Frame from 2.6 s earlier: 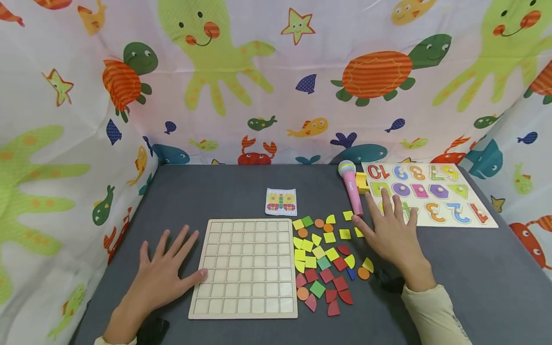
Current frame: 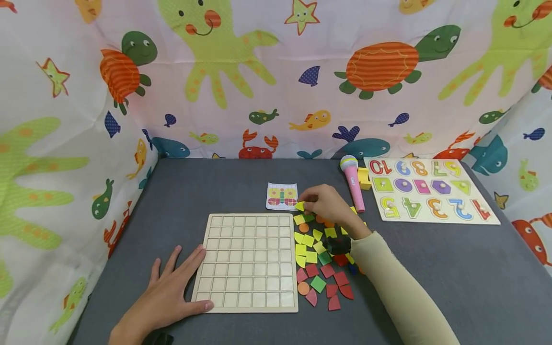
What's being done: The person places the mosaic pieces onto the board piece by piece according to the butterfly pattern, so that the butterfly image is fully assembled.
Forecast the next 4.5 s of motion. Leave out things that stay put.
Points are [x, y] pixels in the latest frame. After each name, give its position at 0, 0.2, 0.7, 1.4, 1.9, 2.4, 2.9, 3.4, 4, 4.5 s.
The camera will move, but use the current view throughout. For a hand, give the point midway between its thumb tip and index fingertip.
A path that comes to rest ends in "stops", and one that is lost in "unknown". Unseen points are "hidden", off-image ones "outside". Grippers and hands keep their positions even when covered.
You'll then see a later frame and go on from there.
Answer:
yellow quarter-circle tile: [300, 206] [281, 207] [233, 219] [214, 232] stops
yellow square tile: [354, 210] [354, 210] [354, 210] [354, 210] [354, 210] [354, 210] [354, 210] [350, 211] [337, 208] [287, 207]
right hand: [302, 204] [283, 204] [236, 215] [216, 227] [218, 228] [279, 205] [343, 206] [347, 211] [336, 206] [289, 204]

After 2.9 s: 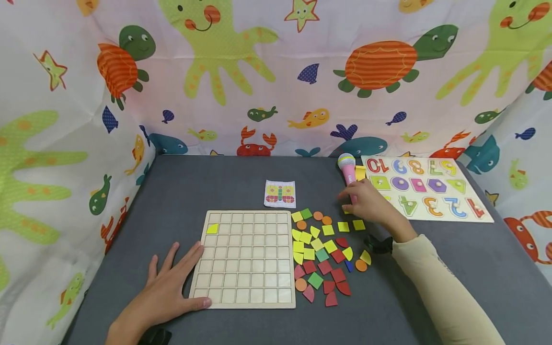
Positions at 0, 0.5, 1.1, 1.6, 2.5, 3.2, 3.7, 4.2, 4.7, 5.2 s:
yellow square tile: [347, 211] [347, 208] [335, 205] [285, 204] [226, 226] stops
yellow quarter-circle tile: [315, 232] [315, 232] [315, 232] [315, 232] [315, 232] [315, 232] [315, 232] [315, 232] [315, 230] [301, 214]
right hand: [340, 203] [344, 209] [334, 204] [287, 201] [227, 220] [228, 222] [280, 205] [318, 225] [315, 231] [300, 215]

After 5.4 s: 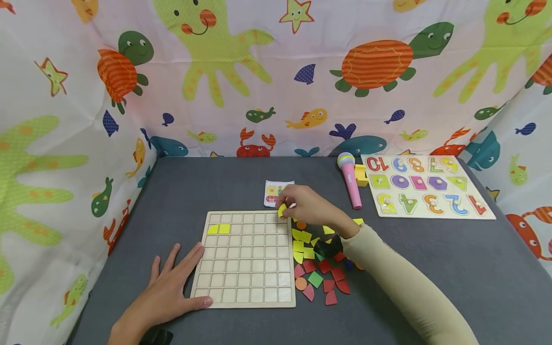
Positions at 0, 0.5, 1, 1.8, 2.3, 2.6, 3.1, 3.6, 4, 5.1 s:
yellow quarter-circle tile: [282, 210] [244, 210] [234, 218] [234, 228] stops
orange round tile: [317, 215] [317, 215] [317, 215] [317, 215] [317, 215] [317, 215] [317, 213] [317, 207] [294, 202] [248, 227]
right hand: [281, 211] [246, 210] [238, 217] [243, 224] [274, 205] [304, 208] [317, 214] [317, 206] [296, 199] [249, 225]

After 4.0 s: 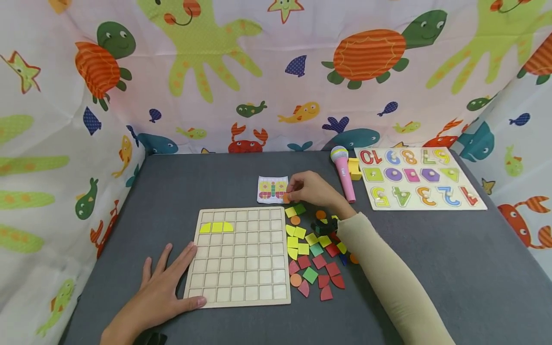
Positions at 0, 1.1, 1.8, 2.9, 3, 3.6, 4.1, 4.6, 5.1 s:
orange round tile: [287, 198] [241, 225] stops
yellow quarter-circle tile: [290, 230] [290, 230] [290, 230] [290, 230] [290, 230] [289, 226] [266, 212] [250, 225] [252, 227]
right hand: [289, 196] [242, 223] [244, 225] [291, 217] [291, 223] [290, 227] [268, 210] [253, 221] [255, 222]

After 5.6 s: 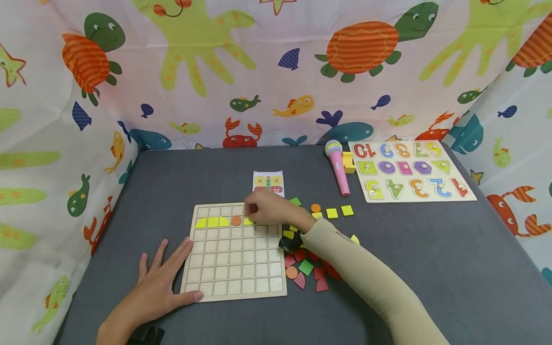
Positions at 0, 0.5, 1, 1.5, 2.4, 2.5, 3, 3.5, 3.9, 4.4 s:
yellow square tile: [317, 216] [317, 216] [317, 217] [316, 218] [259, 215] stops
right hand: [252, 216] [301, 207] [313, 217] [311, 216] [258, 209] [257, 212] [258, 216] [291, 199] [322, 219] [351, 238]

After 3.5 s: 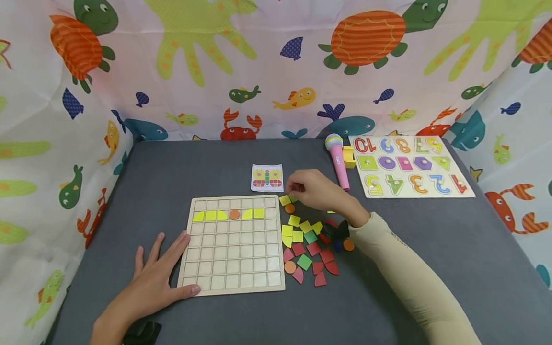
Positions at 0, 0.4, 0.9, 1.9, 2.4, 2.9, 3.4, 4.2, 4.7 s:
yellow quarter-circle tile: [354, 236] [354, 236] [353, 234] [362, 231] [360, 224] [292, 195] [270, 211] stops
right hand: [291, 194] [322, 215] [351, 234] [359, 233] [355, 221] [292, 192] [269, 208] [284, 199] [320, 203]

